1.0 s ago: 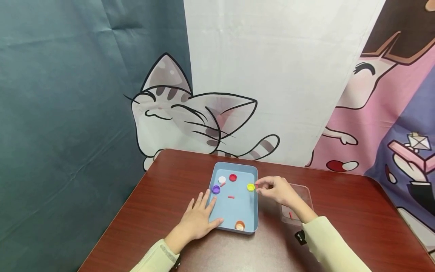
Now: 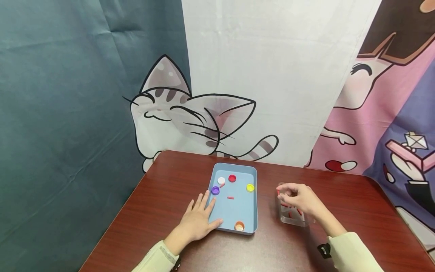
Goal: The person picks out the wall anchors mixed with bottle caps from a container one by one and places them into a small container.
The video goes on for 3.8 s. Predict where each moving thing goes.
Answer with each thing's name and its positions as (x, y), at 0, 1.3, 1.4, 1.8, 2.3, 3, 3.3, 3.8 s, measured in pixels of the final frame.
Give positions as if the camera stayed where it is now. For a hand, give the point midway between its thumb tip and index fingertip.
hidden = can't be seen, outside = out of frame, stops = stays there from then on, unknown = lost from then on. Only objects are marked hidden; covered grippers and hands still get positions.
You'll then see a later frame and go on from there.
small red wall anchor: (278, 193) (295, 199) (296, 199) (297, 200) (297, 213) stops
right hand: (279, 197) (296, 203) (296, 203) (299, 203) (292, 200) (268, 196) (260, 195) (246, 193)

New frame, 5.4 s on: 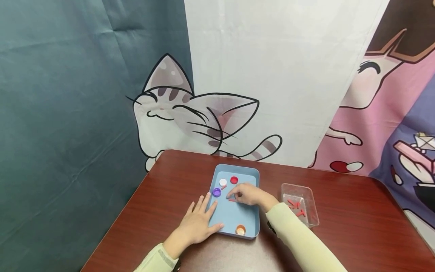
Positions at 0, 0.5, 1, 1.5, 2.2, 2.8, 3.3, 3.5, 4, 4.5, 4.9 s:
small red wall anchor: (232, 200) (232, 200) (233, 201) (233, 202) (232, 201) (231, 198) (241, 195) (247, 195) (261, 198) (278, 202) (289, 202)
right hand: (231, 199) (232, 202) (233, 201) (232, 205) (231, 205) (230, 201) (241, 198) (247, 199) (262, 202) (278, 206) (289, 207)

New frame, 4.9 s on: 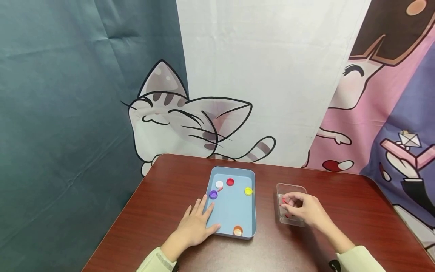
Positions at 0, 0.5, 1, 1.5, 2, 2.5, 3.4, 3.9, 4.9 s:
small red wall anchor: (283, 200) (290, 199) (287, 210) hidden hidden hidden hidden hidden hidden
right hand: (284, 205) (290, 204) (292, 201) (281, 198) (260, 193) (246, 190) (226, 187) (221, 190) (219, 191)

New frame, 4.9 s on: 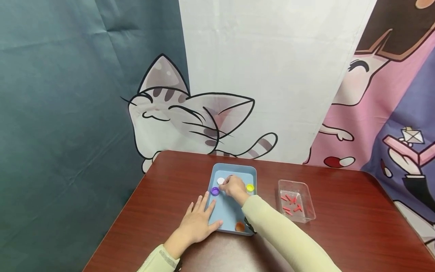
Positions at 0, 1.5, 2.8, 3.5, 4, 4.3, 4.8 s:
small red wall anchor: (222, 186) (220, 187) (221, 189) (221, 190) (221, 192) (225, 190) (243, 188)
right hand: (221, 188) (220, 189) (221, 192) (220, 194) (222, 195) (226, 194) (244, 192)

